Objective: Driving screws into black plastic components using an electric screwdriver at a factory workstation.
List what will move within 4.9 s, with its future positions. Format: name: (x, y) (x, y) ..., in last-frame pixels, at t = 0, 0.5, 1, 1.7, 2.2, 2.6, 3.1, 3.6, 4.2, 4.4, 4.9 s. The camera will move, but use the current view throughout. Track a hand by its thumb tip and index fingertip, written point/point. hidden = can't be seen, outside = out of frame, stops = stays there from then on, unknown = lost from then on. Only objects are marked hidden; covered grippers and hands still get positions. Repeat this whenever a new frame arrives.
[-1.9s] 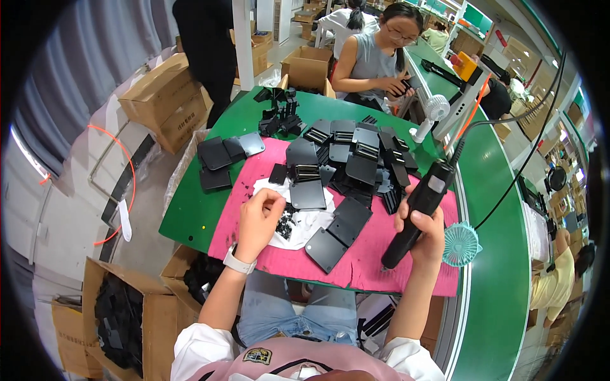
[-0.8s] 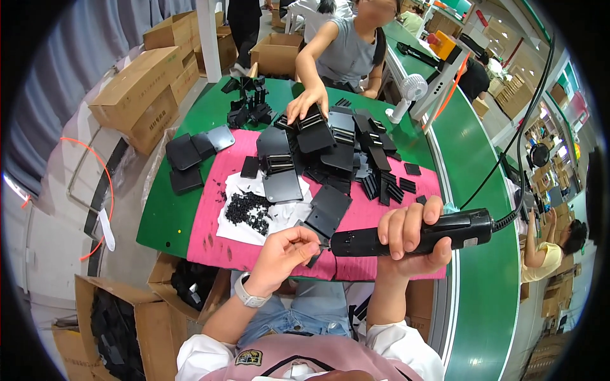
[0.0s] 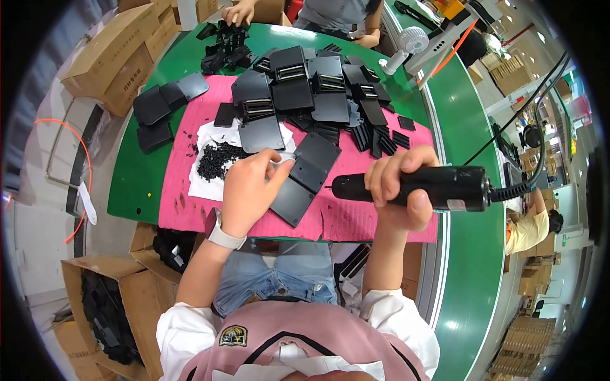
black electric screwdriver: (410, 188) (391, 152) (383, 156) (350, 147) (368, 149) (385, 154) (379, 154) (383, 144) (348, 117) (344, 116) (351, 135)
small black screw: hidden hidden hidden (277, 172) (289, 172) (290, 167) (290, 172) (293, 172) hidden hidden hidden
left hand: (288, 164)/(276, 163) (301, 174)/(293, 162) (299, 173)/(293, 162) (264, 145)/(295, 149) (286, 171)/(292, 167) (279, 168)/(278, 167) (284, 175)/(285, 169) (291, 173)/(282, 152) (296, 176)/(292, 164) stops
right hand: (415, 200)/(410, 162) (367, 164)/(367, 146) (360, 168)/(361, 150) (390, 158)/(372, 128) (421, 155)/(397, 130) (440, 160)/(419, 134) (432, 162)/(411, 134) (417, 152)/(395, 126) (329, 135)/(335, 123) (321, 133)/(329, 122) (309, 161)/(314, 140)

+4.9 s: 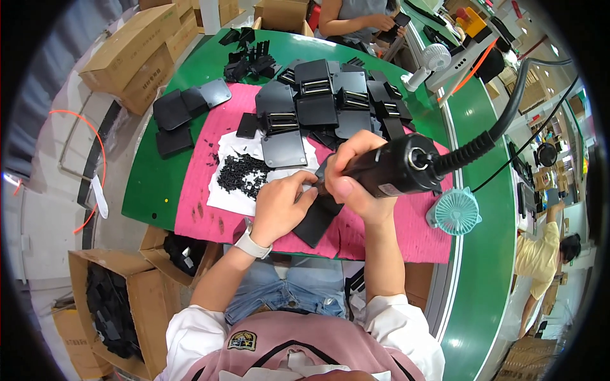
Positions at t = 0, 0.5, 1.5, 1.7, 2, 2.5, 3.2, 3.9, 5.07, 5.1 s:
black electric screwdriver: (379, 170) (414, 203) (392, 169) (409, 156) (407, 146) (395, 140) (424, 174) stops
black plastic folding stand: (322, 202) (237, 190) hidden hidden hidden hidden hidden hidden hidden hidden
black plastic folding stand: (280, 123) (280, 123) (280, 123) (280, 123) (280, 124) (277, 120) (281, 125) (310, 156) (316, 165) (315, 166)
left hand: (315, 192)/(313, 182) (230, 199)/(224, 192) (119, 170)/(121, 164) (231, 110)/(228, 103) (280, 114)/(257, 114) (275, 121)/(267, 104) (267, 113)/(266, 95) (302, 143)/(304, 127) (315, 155)/(314, 136) (315, 156)/(315, 137)
right hand: (332, 184)/(337, 164) (469, 206)/(458, 182) (387, 142)/(386, 135) (380, 137)/(391, 134) (366, 144)/(382, 136) (378, 141)/(413, 122) (347, 159)/(345, 149) (333, 149)/(326, 138) (323, 151)/(322, 141) (323, 150)/(322, 140)

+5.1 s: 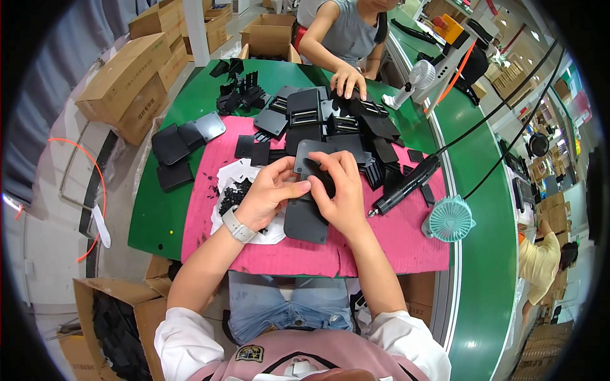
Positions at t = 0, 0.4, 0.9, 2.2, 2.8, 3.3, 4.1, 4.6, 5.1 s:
black electric screwdriver: (407, 185) (403, 186) (403, 188) (388, 175) (443, 202) (409, 203) (388, 187) (382, 189) (397, 204)
black plastic folding stand: (310, 191) (308, 210) stops
small black cover plate: (317, 175) (312, 206) (308, 207) (308, 207) hidden hidden (311, 208) stops
left hand: (309, 182)/(307, 164) (311, 199)/(305, 181) (256, 197)/(247, 192) (261, 175)/(263, 180) (310, 218)/(310, 216) (311, 213)/(312, 209) (300, 200)/(294, 192) (298, 199)/(290, 193) (257, 189)/(247, 185)
right hand: (316, 176)/(314, 166) (408, 159)/(431, 146) (402, 164)/(431, 152) (368, 161)/(369, 145) (440, 212)/(428, 185) (434, 205)/(423, 182) (353, 197)/(362, 178) (341, 200)/(348, 182) (420, 216)/(408, 187)

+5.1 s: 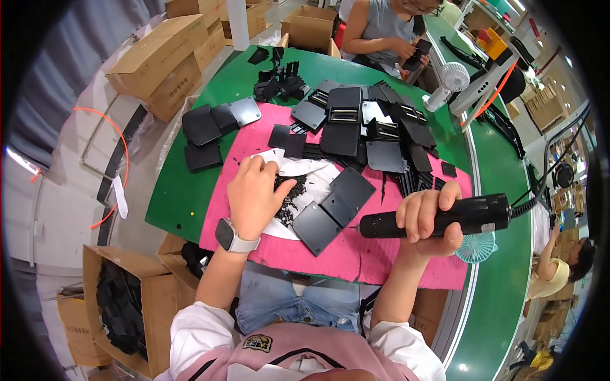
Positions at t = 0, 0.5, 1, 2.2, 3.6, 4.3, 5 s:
black electric screwdriver: (435, 218) (435, 213) (437, 210) (411, 180) (374, 154) (368, 158) (430, 218)
black plastic folding stand: (334, 211) (334, 211) (334, 211) (334, 210) (333, 217) (330, 218) (308, 208)
left hand: (289, 179)/(279, 174) (286, 166)/(278, 168) (325, 205)/(325, 203) (324, 198)/(320, 187) (322, 199)/(309, 197) (321, 199)/(308, 199) (308, 207)/(294, 183)
right hand: (454, 234)/(446, 201) (457, 224)/(444, 194) (475, 214)/(459, 187) (386, 176)/(391, 157) (333, 187)/(337, 159) (322, 188)/(331, 164) (468, 244)/(460, 208)

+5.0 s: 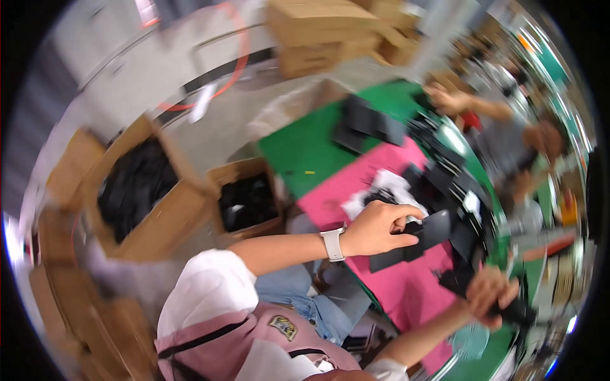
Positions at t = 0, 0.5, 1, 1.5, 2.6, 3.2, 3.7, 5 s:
black electric screwdriver: (486, 297) (468, 298) (480, 282) (472, 274) (478, 300) (478, 300) (478, 300) (470, 296)
black plastic folding stand: (453, 174) (453, 174) (453, 174) (448, 169) (453, 203) (448, 232) (443, 232) (418, 274)
small black cover plate: hidden hidden hidden hidden hidden (454, 235) (450, 238) (424, 274)
left hand: (410, 239)/(414, 216) (151, 191)/(147, 187) (200, 143)/(200, 139) (446, 165)/(429, 150) (442, 197)/(445, 179) (440, 233)/(445, 212) (437, 227)/(441, 216) (371, 153)/(368, 150)
right hand: (492, 329)/(502, 303) (487, 316)/(493, 288) (471, 269)/(481, 254) (466, 266)/(489, 269) (438, 241)/(439, 241) (445, 242)/(455, 240) (439, 246)/(453, 240) (473, 293)/(484, 300)

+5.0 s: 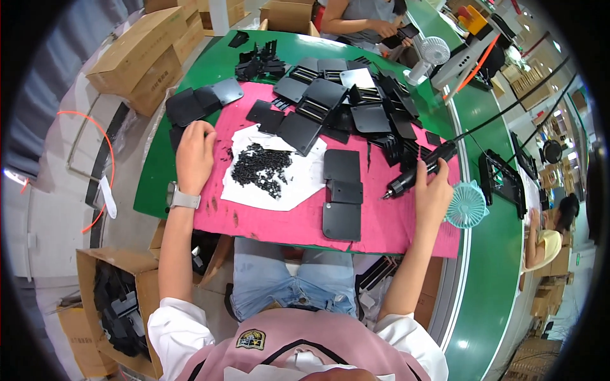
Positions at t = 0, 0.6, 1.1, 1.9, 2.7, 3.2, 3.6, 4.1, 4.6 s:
black electric screwdriver: (421, 169) (428, 160) (450, 176) (426, 154) (403, 140) (400, 140) (402, 146) (400, 148) (403, 155)
left hand: (214, 133)/(210, 134) (284, 159)/(282, 155) (328, 172)/(328, 168) (331, 179)/(331, 176) (325, 189)/(330, 184) (325, 191)/(330, 186) stops
right hand: (423, 164)/(441, 160) (423, 154)/(425, 139) (494, 218)/(481, 157) (466, 146)/(436, 122) (359, 161)/(366, 140) (358, 167)/(361, 142) (367, 184)/(360, 155) (365, 187)/(358, 157) (364, 192)/(359, 154)

